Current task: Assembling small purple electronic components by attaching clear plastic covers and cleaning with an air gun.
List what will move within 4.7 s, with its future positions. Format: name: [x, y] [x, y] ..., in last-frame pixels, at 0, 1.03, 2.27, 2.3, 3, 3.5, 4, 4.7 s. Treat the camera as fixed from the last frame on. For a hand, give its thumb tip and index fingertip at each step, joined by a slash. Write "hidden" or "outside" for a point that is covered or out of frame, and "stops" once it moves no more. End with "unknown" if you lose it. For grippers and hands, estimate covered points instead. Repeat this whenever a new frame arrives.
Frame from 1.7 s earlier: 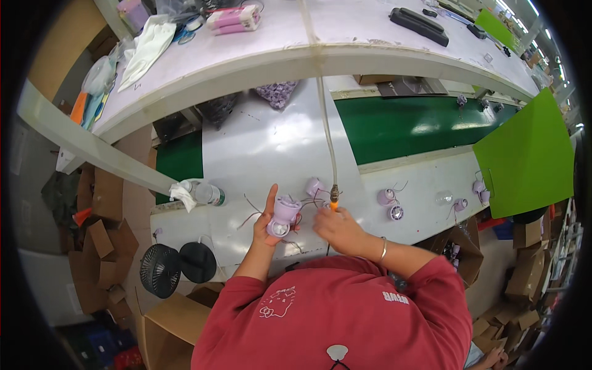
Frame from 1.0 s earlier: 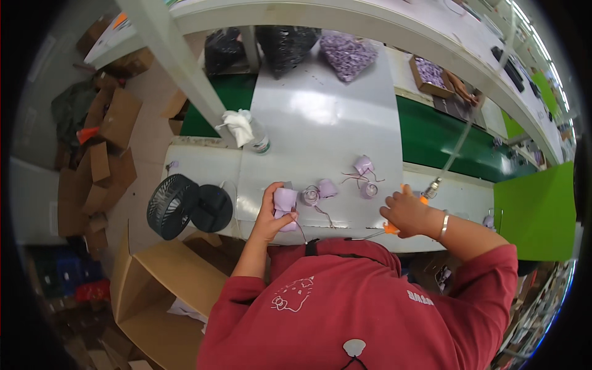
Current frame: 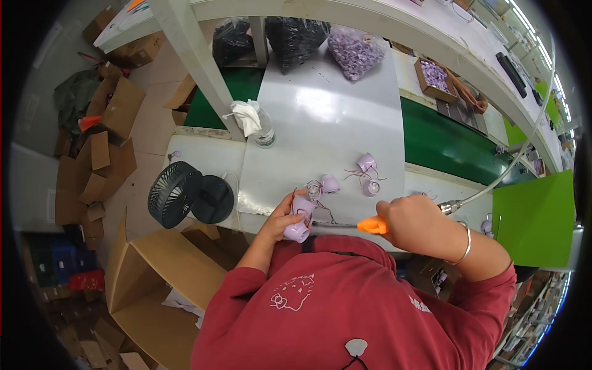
orange air gun: [381, 225] [436, 254] [430, 246] [428, 247] [466, 247] [487, 253] [481, 229] [466, 234]
purple wired component: [300, 218] [334, 195] stops
pair of purple wired components: [421, 208] [421, 208] [371, 165] [371, 162] hidden hidden hidden hidden
purple wired component: [474, 232] [474, 232] [474, 232] [474, 232] [473, 235] [472, 206] [409, 160] [393, 161]
left hand: [302, 216]/[304, 192] [393, 203]/[403, 177] [373, 167]/[365, 164] [373, 168]/[364, 160] [460, 237]/[472, 224] [461, 215]/[470, 202] [405, 165]/[409, 148] [385, 149]/[406, 172]
right hand: [389, 227]/[392, 218] [433, 251]/[435, 246] [434, 250]/[438, 240] [433, 247]/[437, 239] [464, 261]/[466, 246] [482, 255]/[488, 241] [487, 229]/[492, 226] [472, 230]/[475, 224]

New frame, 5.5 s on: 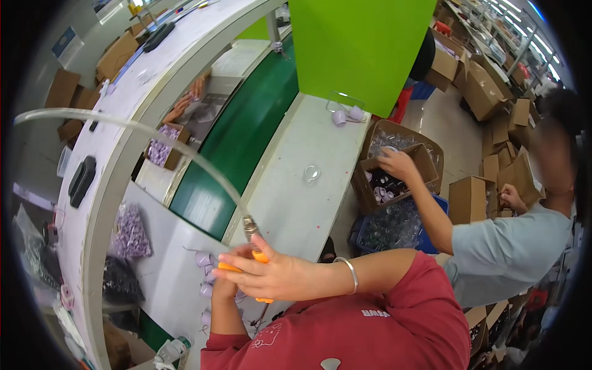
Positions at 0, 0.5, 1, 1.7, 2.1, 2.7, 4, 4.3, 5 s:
orange air gun: [257, 276] [252, 281] [262, 320] [244, 352] [241, 349] [253, 329] [249, 349] [246, 349] [247, 338]
pair of purple wired components: hidden hidden [194, 280] [213, 267] [218, 270] [203, 286] hidden hidden hidden
left hand: [234, 258]/[243, 245] [259, 293]/[256, 270] [271, 329]/[276, 319] [252, 361]/[249, 350] [251, 357]/[246, 346] [258, 340]/[257, 335] [348, 359]/[350, 360] [339, 362]/[344, 367] outside
right hand: [254, 290]/[244, 281] [256, 278]/[234, 278] [253, 324]/[235, 326] [222, 276]/[224, 256] [228, 276]/[225, 258] [259, 338]/[253, 335] [248, 348]/[245, 352] [246, 347]/[243, 351] [247, 337]/[244, 340]

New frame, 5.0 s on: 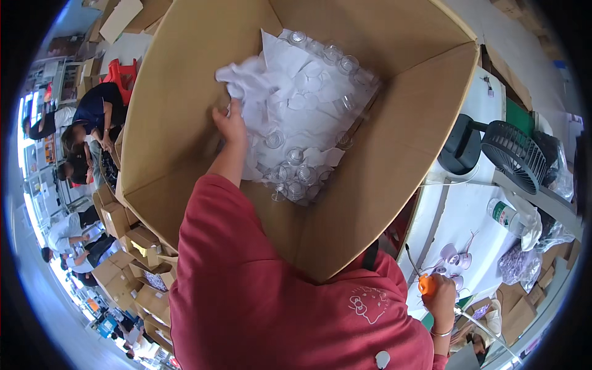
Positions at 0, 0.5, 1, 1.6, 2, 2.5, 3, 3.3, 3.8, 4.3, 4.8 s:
orange air gun: [427, 285] [423, 289] [419, 289] [416, 292] [417, 291] [424, 293] [446, 311] [478, 329] [455, 352] [410, 352] [416, 339]
bunch of clear plastic covers: [290, 185] [290, 185] [283, 185] [288, 178] [289, 176] [287, 174] [369, 160] [416, 203] [491, 268] [477, 267] [474, 264]
left hand: [251, 112]/[245, 114] [292, 195]/[286, 175] [274, 200]/[268, 200] [295, 181]/[279, 165] [291, 189]/[293, 169] [281, 184]/[288, 175] [328, 171]/[357, 169] [374, 189]/[406, 190] [487, 254]/[493, 244] [467, 264]/[467, 266] [457, 293]/[462, 291]
right hand: [427, 288]/[431, 281] [423, 294]/[427, 286] [420, 293]/[423, 286] [417, 295]/[421, 290] [417, 296]/[421, 290] [419, 297]/[430, 289] [424, 328]/[456, 314] [461, 343]/[474, 331] [446, 359]/[453, 353] [407, 354]/[415, 355] [405, 343]/[421, 341]

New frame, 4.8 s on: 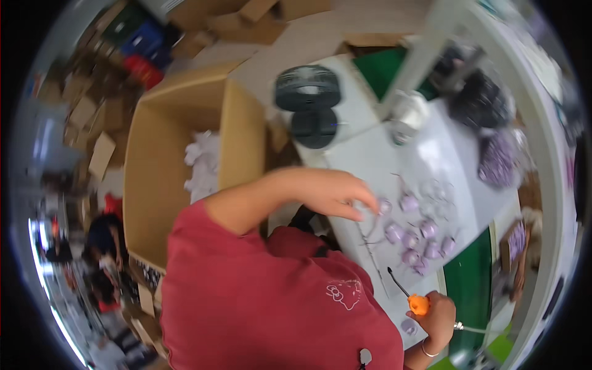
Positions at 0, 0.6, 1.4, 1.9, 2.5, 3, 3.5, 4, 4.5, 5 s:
orange air gun: [419, 305] [410, 254] [400, 254] [364, 266] [325, 245] [398, 227] [390, 135] [384, 132] stops
purple wired component: [380, 204] [380, 204] [380, 204] [380, 204] hidden hidden hidden hidden [403, 260] [387, 260]
bunch of clear plastic covers: hidden [252, 226] [249, 228] [240, 214] [213, 169] [301, 186] [346, 178] [374, 184] [388, 181] [388, 181]
left hand: [356, 216]/[371, 214] [265, 232]/[258, 230] [259, 232]/[256, 225] [238, 208]/[236, 205] [211, 179]/[219, 170] [293, 190]/[300, 182] [338, 184]/[344, 183] [365, 191]/[375, 184] [384, 251]/[373, 252] [353, 210]/[352, 195]
right hand: [408, 316]/[428, 304] [397, 269]/[410, 251] [385, 271]/[402, 254] [355, 275]/[375, 255] [311, 262]/[352, 250] [396, 234]/[414, 229] [379, 152]/[378, 147] [371, 212]/[378, 206] [388, 266]/[406, 253] [383, 236]/[384, 236]

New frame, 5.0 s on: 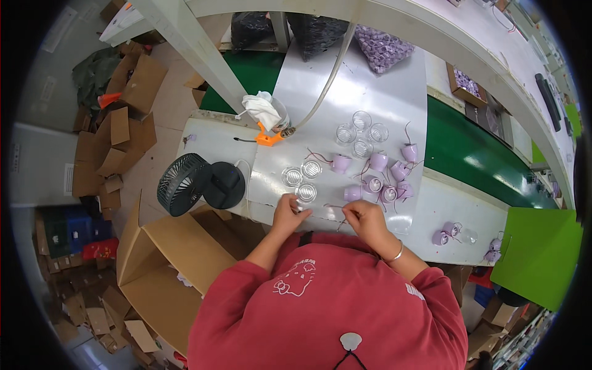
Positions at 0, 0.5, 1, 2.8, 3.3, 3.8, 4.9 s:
purple wired component: [365, 226] [358, 233] [376, 239] [365, 231] [371, 216] [366, 200] [444, 145]
clear plastic cover: [305, 193] [312, 195] [351, 209] [374, 242] [382, 222] [382, 216] hidden
left hand: [311, 210]/[300, 201] [317, 203]/[300, 187] [353, 223]/[343, 195] [357, 257]/[375, 206] [385, 217]/[384, 205] [384, 193]/[397, 200] [334, 175]/[331, 157]
right hand: [346, 213]/[346, 211] [345, 209]/[347, 210] [368, 213]/[366, 215] [391, 234]/[380, 203] [404, 201]/[381, 183] [427, 208]/[408, 199] [438, 140]/[455, 135]

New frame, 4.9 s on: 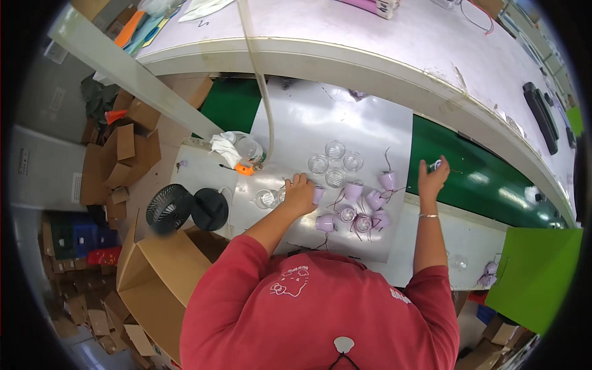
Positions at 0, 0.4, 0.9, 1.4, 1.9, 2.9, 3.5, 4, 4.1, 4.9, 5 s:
purple wired component: [316, 194] [346, 231] hidden hidden hidden [358, 283] [348, 271] [347, 283] [345, 285] [355, 271] [353, 273]
clear plastic cover: [265, 199] [265, 199] [265, 199] [257, 190] [290, 214] [329, 259] [341, 250] [350, 264] [357, 265] [355, 277] [354, 280]
left hand: [312, 202]/[310, 184] [340, 248]/[347, 210] [298, 248]/[298, 240] [264, 195]/[243, 184] [278, 213]/[291, 194] [331, 240]/[343, 244] [331, 261]/[346, 230] [344, 254]/[356, 254] [345, 250]/[356, 252] [328, 280]/[369, 251] [339, 294]/[368, 257]
right hand: [423, 164]/[442, 157] [341, 238]/[343, 218] [301, 258]/[305, 253] [304, 237]/[307, 237] [347, 235]/[348, 233] [349, 275]/[345, 272] [344, 261]/[343, 257] [360, 271]/[360, 260] [368, 277]/[364, 253] [380, 280]/[372, 245] [376, 280]/[372, 247]

